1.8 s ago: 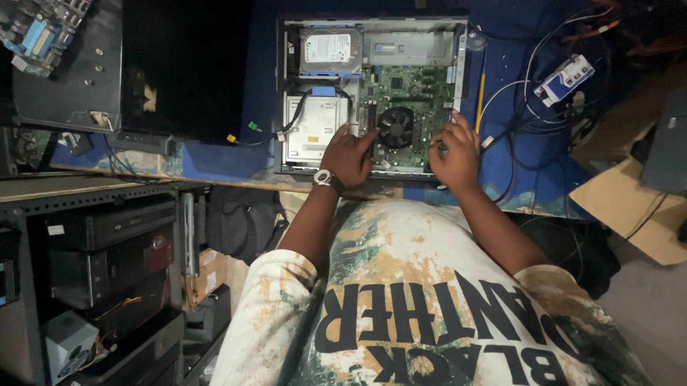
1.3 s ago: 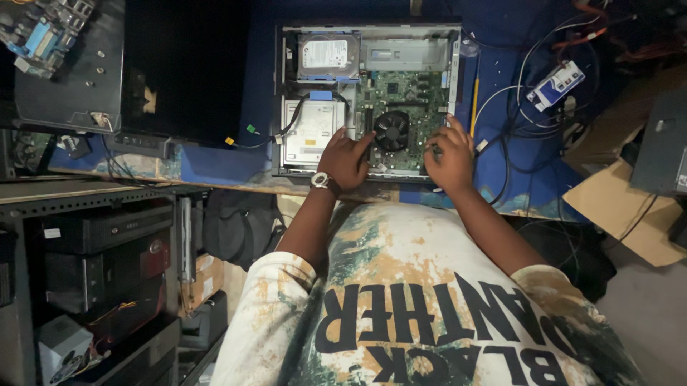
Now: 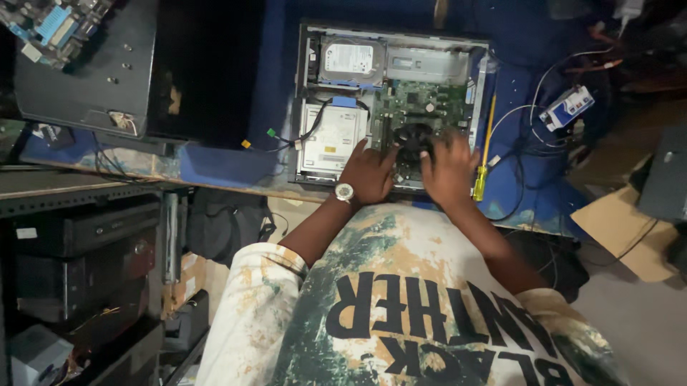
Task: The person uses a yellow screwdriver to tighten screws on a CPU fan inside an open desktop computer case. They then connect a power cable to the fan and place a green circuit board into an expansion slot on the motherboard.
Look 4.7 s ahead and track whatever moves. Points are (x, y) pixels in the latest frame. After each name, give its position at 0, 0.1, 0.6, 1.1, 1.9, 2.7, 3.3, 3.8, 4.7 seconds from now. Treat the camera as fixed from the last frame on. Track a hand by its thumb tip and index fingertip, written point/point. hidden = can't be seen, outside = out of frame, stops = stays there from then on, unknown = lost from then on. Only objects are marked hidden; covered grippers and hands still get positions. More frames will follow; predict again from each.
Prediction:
right hand: (424, 156)/(433, 138) (417, 159)/(422, 141) (415, 151)/(423, 151) (446, 159)/(453, 162) (444, 154)/(449, 153) (447, 154)/(450, 152) (448, 155)/(448, 152) (446, 157)/(446, 154) (476, 182)/(486, 176)

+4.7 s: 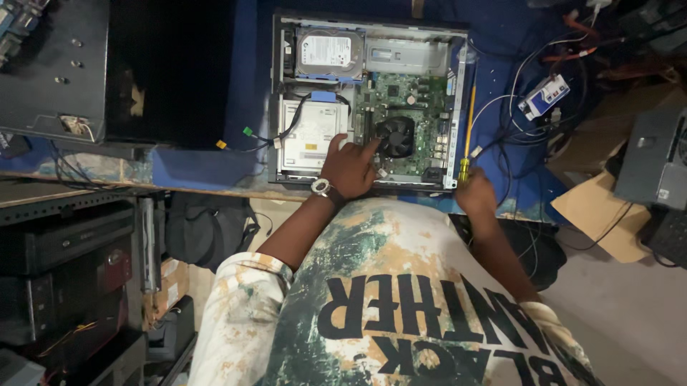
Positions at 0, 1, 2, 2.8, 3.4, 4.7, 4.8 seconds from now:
yellow screwdriver: (468, 138) (531, 196) (414, 164) (411, 170) (403, 177) (390, 180) (392, 180)
left hand: (371, 170)/(375, 140) (409, 173)/(425, 150) (383, 172)/(388, 166) (382, 172)/(386, 168) (380, 174)/(383, 171) (381, 179)/(383, 176) (381, 180)/(384, 175)
right hand: (459, 174)/(469, 167) (581, 220)/(629, 197) (414, 172)/(422, 144) (405, 181)/(411, 160) (403, 193)/(402, 174) (385, 180)/(402, 197) (385, 179)/(400, 199)

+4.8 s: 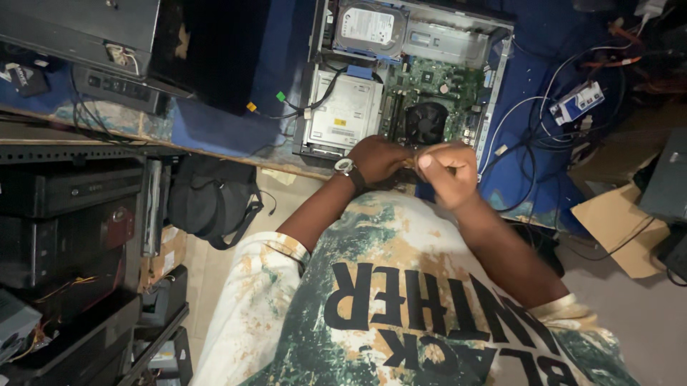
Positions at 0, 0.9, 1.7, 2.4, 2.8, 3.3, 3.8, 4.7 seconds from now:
yellow screwdriver: (424, 163) (426, 160) (416, 167) (427, 165) (455, 126) (446, 79) (441, 78) (442, 67)
left hand: (406, 164)/(410, 160) (404, 162)/(410, 159) (406, 166)/(406, 163) (402, 163)/(410, 157) (417, 123)/(422, 117) (419, 84)/(427, 80) stops
right hand: (425, 157)/(435, 180) (423, 174)/(430, 180) (421, 176)/(429, 190) (461, 158)/(448, 181) (515, 123)/(494, 149) (487, 41)/(474, 76) (474, 48)/(467, 80) (480, 6)/(478, 56)

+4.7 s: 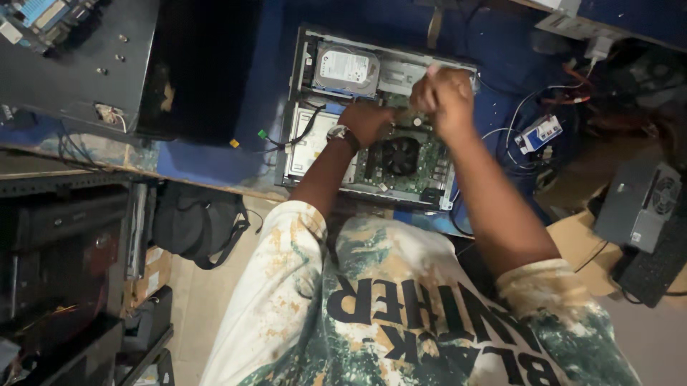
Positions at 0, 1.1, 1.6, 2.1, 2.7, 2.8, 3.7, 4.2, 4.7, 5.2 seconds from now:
yellow screwdriver: (410, 110) (413, 101) (416, 99) (432, 73) (425, 73) (425, 73) (411, 79) (410, 75) (431, 83) (504, 112)
left hand: (389, 121)/(397, 115) (409, 116)/(409, 113) (407, 119)/(411, 113) (417, 89)/(427, 79) (409, 87)/(422, 75) (407, 89)/(419, 77) (408, 96)/(409, 84) (405, 92)/(403, 86) (420, 97)/(432, 86) (488, 123)/(488, 116)
right hand: (437, 67)/(439, 107) (420, 60)/(426, 96) (420, 67)/(428, 99) (449, 30)/(453, 67) (433, 33)/(441, 68) (434, 30)/(439, 66) (414, 43)/(419, 77) (419, 27)/(420, 66) (448, 46)/(449, 81) (543, 82)/(527, 119)

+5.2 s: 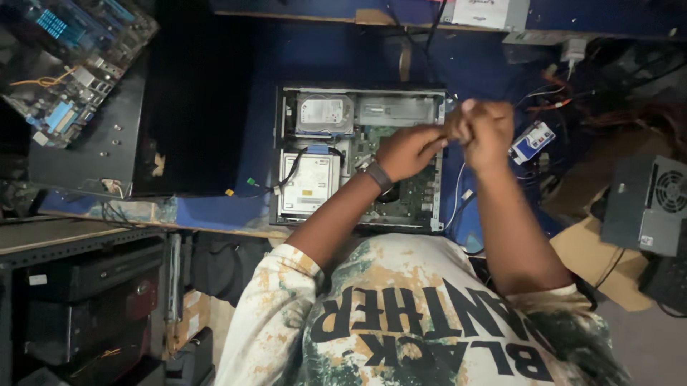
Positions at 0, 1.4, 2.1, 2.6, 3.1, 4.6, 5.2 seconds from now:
yellow screwdriver: (453, 133) (456, 228) (447, 217) (443, 225) (432, 232) (427, 223) (427, 225)
left hand: (446, 144)/(446, 137) (449, 235)/(456, 228) (440, 223)/(448, 217) (440, 231)/(440, 225) (429, 245)/(435, 229) (425, 235)/(423, 230) (426, 233)/(428, 226)
right hand: (471, 103)/(470, 138) (482, 225)/(481, 253) (471, 208)/(474, 235) (457, 214)/(450, 228) (429, 245)/(453, 259) (433, 236)/(438, 246) (435, 228)/(444, 247)

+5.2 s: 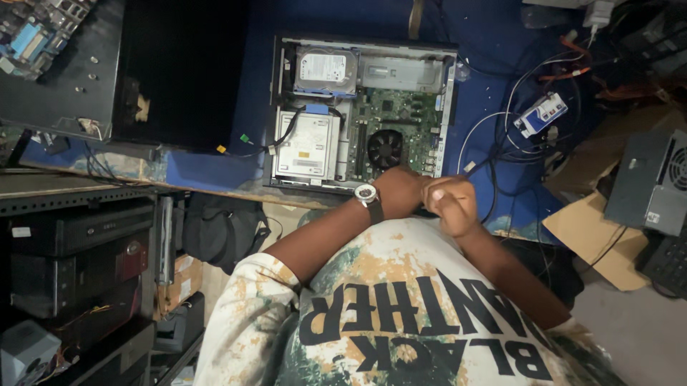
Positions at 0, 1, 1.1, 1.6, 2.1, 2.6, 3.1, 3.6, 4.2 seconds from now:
right hand: (437, 192)/(443, 213) (439, 192)/(444, 211) (437, 196)/(438, 209) (428, 192)/(446, 212) (429, 185)/(436, 206) (425, 183)/(434, 206) (428, 181)/(435, 206) (439, 183)/(445, 207) (422, 198)/(434, 214)

